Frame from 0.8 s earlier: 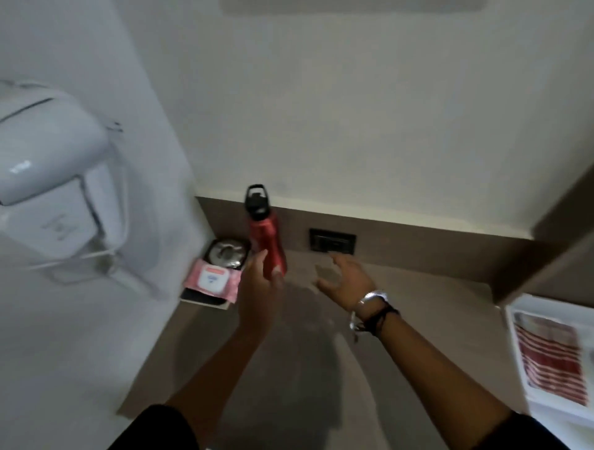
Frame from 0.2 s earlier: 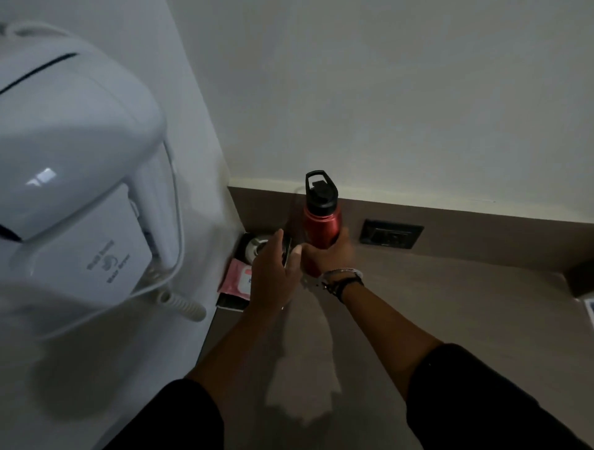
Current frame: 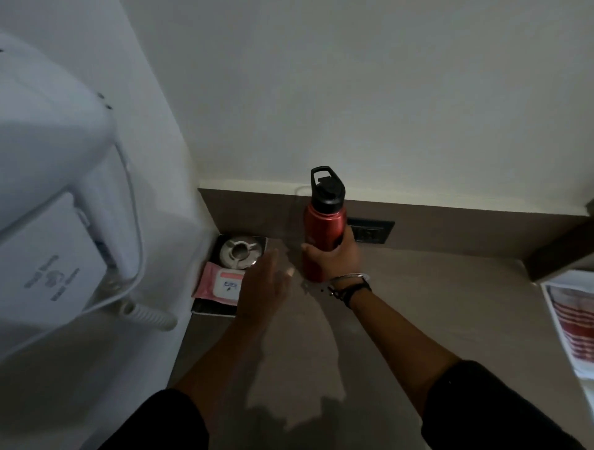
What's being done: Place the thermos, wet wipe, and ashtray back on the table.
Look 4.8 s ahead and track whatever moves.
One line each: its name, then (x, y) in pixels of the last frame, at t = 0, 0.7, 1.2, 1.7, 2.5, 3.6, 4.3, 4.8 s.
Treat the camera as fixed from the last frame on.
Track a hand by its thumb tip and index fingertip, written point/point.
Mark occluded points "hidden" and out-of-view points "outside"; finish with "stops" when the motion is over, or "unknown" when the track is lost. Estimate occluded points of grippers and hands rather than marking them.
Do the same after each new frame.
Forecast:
red thermos with black lid: (325, 228) (519, 245) (546, 243) (529, 253) stops
pink wet wipe pack: (221, 285) (221, 285) (221, 285) (221, 285) (249, 287) (444, 282) (438, 283) (438, 283)
round steel ashtray: (240, 252) (240, 252) (240, 252) (240, 252) (240, 252) (240, 252) (246, 248) (266, 252)
left hand: (289, 271)/(275, 253) (356, 309)/(316, 294) (341, 312)/(315, 291) (314, 304)/(297, 286) (226, 289)/(221, 288) (426, 278)/(419, 277) (271, 260)/(235, 247) (291, 261)/(250, 240)
right hand: (302, 246)/(330, 226) (501, 251)/(537, 248) (523, 247)/(566, 247) (379, 286)/(389, 272) (262, 293)/(269, 283) (448, 297)/(452, 318) (365, 292)/(377, 301) (363, 301)/(369, 301)

